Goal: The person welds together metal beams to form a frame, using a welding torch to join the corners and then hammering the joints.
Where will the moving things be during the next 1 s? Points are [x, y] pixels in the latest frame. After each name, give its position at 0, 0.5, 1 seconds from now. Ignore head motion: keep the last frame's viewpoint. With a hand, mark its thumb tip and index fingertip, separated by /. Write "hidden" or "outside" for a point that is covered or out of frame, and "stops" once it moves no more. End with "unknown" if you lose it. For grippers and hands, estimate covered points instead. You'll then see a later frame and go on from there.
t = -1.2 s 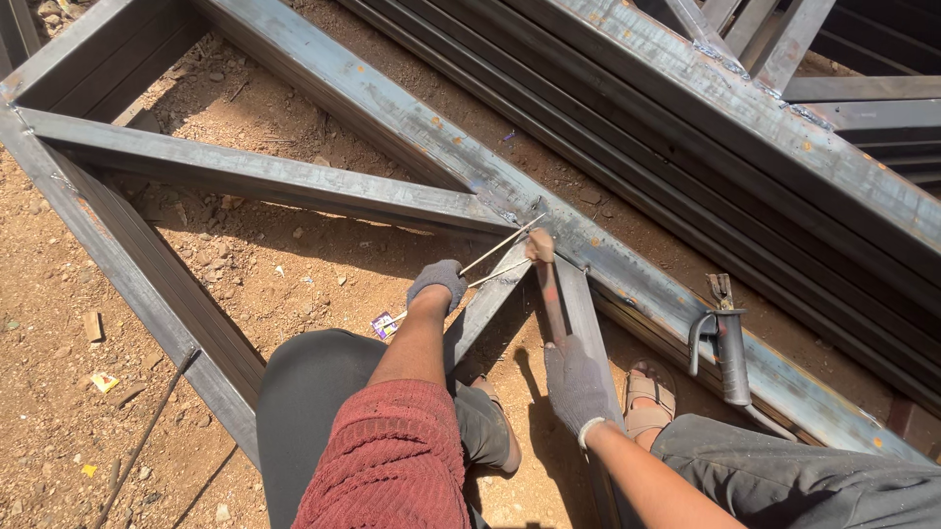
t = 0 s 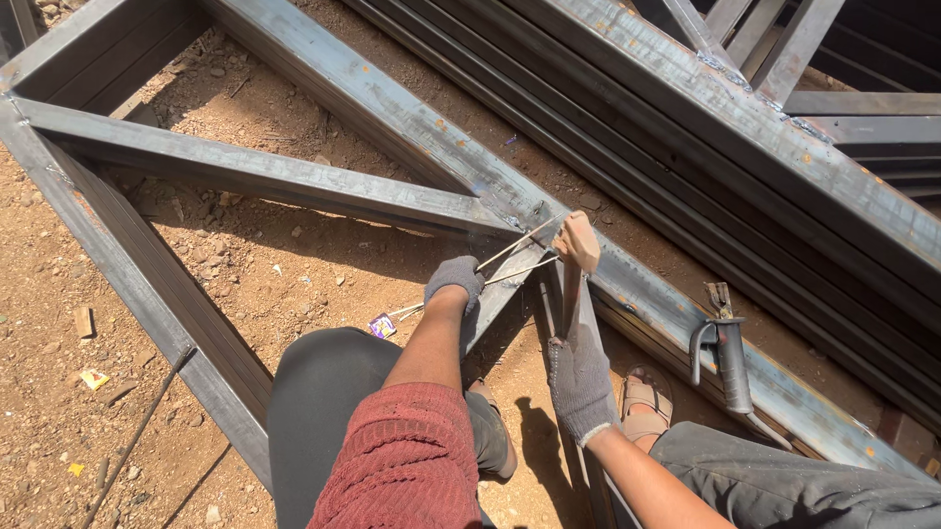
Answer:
rusty metal hammer: [572, 288] [553, 310] [609, 255]
right hand: [558, 341]/[565, 346] [540, 345]/[550, 351] [589, 311]/[597, 327]

